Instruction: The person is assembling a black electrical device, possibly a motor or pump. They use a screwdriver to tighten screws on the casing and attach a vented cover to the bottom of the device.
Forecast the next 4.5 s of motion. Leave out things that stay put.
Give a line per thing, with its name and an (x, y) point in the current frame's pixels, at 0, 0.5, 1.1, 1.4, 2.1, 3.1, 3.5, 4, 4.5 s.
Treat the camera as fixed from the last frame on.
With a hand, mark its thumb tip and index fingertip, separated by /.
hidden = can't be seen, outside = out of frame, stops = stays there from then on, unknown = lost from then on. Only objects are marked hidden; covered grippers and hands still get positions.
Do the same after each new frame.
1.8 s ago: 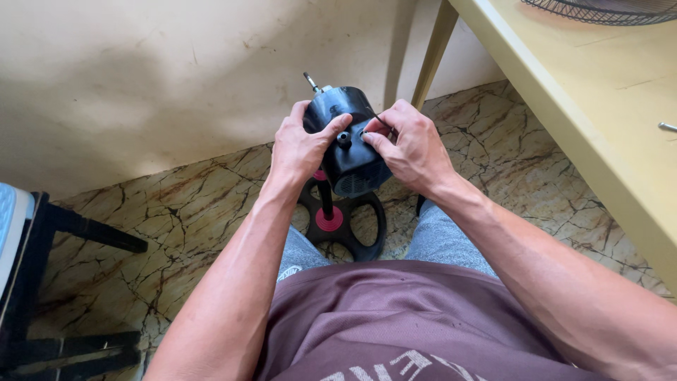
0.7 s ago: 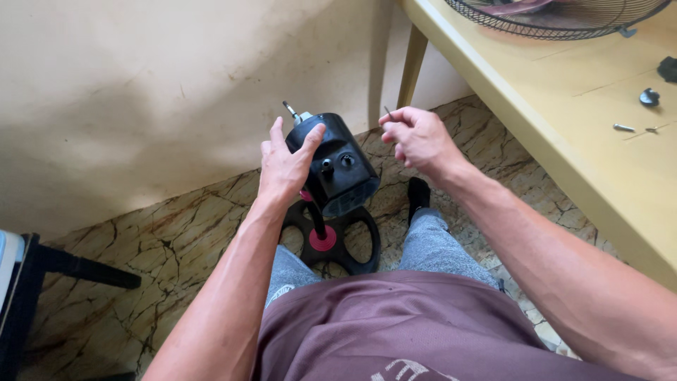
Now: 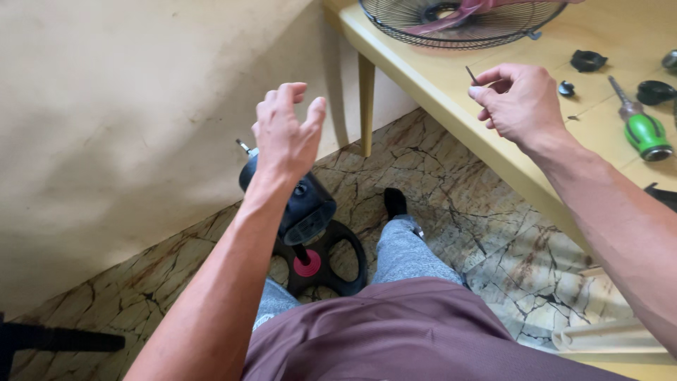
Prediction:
black fan motor on pedestal stand: (296, 201) (296, 201) (296, 201) (296, 201) (296, 201) (296, 201) (288, 192) (279, 188) (263, 170)
small red-handled screwdriver: (475, 80) (581, 90) (565, 114) (557, 141) stops
silver screw: (543, 112) (543, 112) (543, 112) (543, 112) (539, 107) (388, 191) (323, 227) (313, 211) (295, 183)
left hand: (320, 101)/(302, 88) (443, 121)/(432, 128) (439, 159)/(432, 157) (430, 164)/(423, 164) (405, 171)/(399, 170) (259, 158)/(236, 143) (284, 165)/(250, 147) (271, 159)/(248, 149) (246, 133)/(233, 136)
right hand: (475, 89)/(475, 85) (548, 107)/(552, 103) (550, 130)/(552, 124) (549, 110)/(547, 103) (543, 110)/(542, 109) (425, 154)/(416, 149) (330, 222)/(329, 220) (320, 201)/(321, 203) (300, 170)/(304, 176)

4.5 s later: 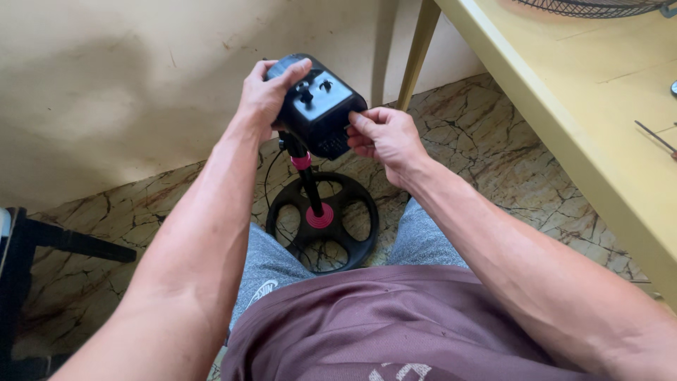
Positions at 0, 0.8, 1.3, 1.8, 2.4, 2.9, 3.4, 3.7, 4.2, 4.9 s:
black fan motor on pedestal stand: (316, 107) (301, 93) (313, 93) (319, 88) (332, 89) (326, 121) (302, 128) (274, 115) (232, 108) (222, 99)
silver screw: (347, 127) (336, 108) hidden hidden hidden hidden hidden hidden hidden hidden
left hand: (307, 63)/(288, 67) (287, 62)/(275, 62) (298, 62)/(286, 61) (297, 46)/(288, 49) (310, 52)/(294, 58) (291, 86)/(283, 99) (262, 97)/(259, 111) (229, 87)/(234, 101) (180, 88)/(208, 100) (176, 79)/(208, 99)
right hand: (353, 115)/(354, 122) (341, 94)/(342, 104) (356, 120)/(348, 130) (317, 129)/(312, 119) (323, 104)/(318, 93) (313, 156)/(307, 143) (319, 129)/(307, 135) (293, 119)/(280, 126) (271, 118)/(274, 122) (250, 90)/(265, 100)

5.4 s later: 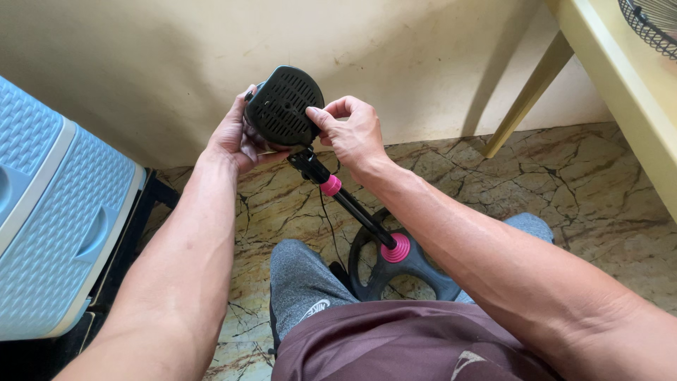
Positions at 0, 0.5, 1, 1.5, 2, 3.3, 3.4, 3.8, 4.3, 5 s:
black fan motor on pedestal stand: (285, 109) (281, 112) (289, 114) (290, 110) (287, 108) (289, 128) (287, 129) (284, 132) (285, 123) (284, 114)
left hand: (246, 86)/(273, 103) (243, 99)/(273, 109) (248, 99)/(271, 115) (249, 97)/(280, 111) (247, 98)/(279, 106) (250, 107)/(276, 115) (249, 107)/(278, 115) (250, 106)/(276, 111) (247, 104)/(277, 109) (246, 96)/(275, 104)
right hand: (310, 108)/(320, 118) (310, 111)/(321, 120) (323, 112)/(330, 119) (328, 105)/(336, 112) (325, 103)/(332, 110) (328, 130)/(335, 134) (326, 133)/(334, 137) (323, 137)/(330, 140) (327, 124)/(333, 130) (327, 111)/(334, 118)

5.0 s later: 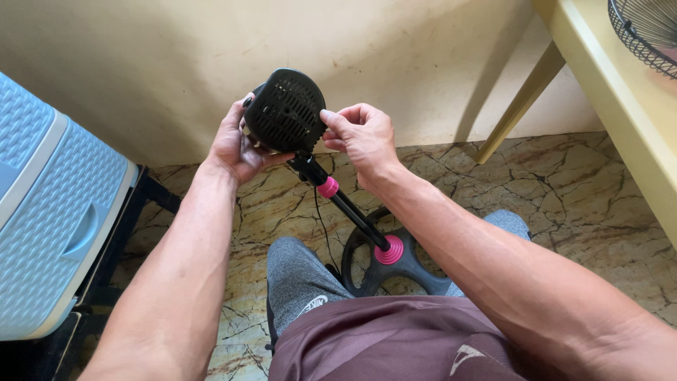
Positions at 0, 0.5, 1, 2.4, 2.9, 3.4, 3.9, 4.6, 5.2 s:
black fan motor on pedestal stand: (284, 113) (285, 99) (286, 97) (287, 98) (294, 103) (293, 113) (293, 117) (293, 122) (294, 113)
left hand: (245, 95)/(274, 104) (248, 83)/(275, 97) (244, 87)/(271, 96) (250, 72)/(258, 93) (254, 76)/(266, 91) (253, 86)/(267, 95) (260, 89)/(267, 94) (265, 94)/(264, 91) (259, 86)/(268, 97)
right hand: (327, 112)/(334, 119) (326, 96)/(336, 103) (326, 93)/(334, 101) (330, 97)/(336, 106) (336, 104)/(342, 111) (333, 118)/(338, 126) (331, 130)/(335, 135) (331, 142)/(335, 147) (334, 124)/(339, 130)

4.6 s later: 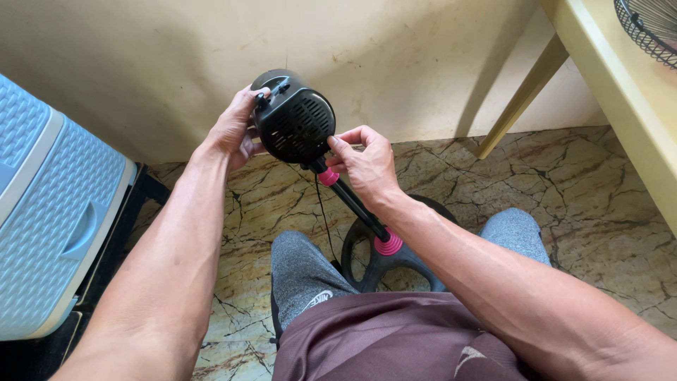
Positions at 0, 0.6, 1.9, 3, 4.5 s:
black fan motor on pedestal stand: (293, 117) (294, 109) (253, 106) (244, 151) (225, 153)
left hand: (264, 89)/(264, 86) (259, 81)/(268, 92) (216, 92)/(234, 113) (203, 156)/(214, 158) (176, 154)/(214, 166)
right hand: (331, 138)/(336, 143) (335, 120)/(340, 126) (293, 106)/(300, 113) (286, 141)/(295, 145) (264, 138)/(274, 143)

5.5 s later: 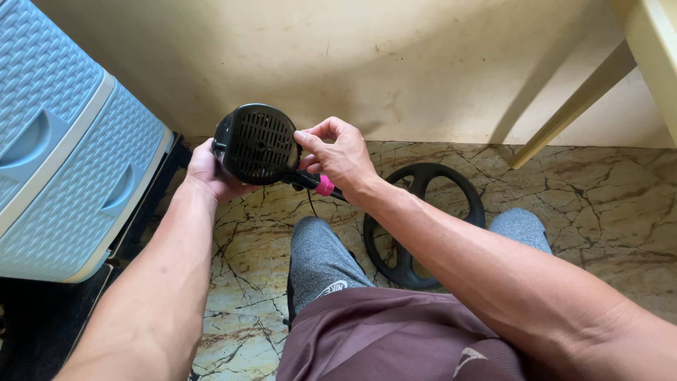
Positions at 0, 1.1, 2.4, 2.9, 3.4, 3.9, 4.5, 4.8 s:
black fan motor on pedestal stand: (257, 145) (265, 139) (272, 155) (276, 151) (268, 137) (267, 132) (268, 129) (269, 135)
right hand: (298, 133)/(307, 139) (322, 135)/(325, 146) (327, 122)/(304, 187) (323, 128)/(294, 194) (309, 119)/(290, 178) (305, 116)/(292, 173) (306, 117)/(293, 172) (314, 117)/(299, 179)

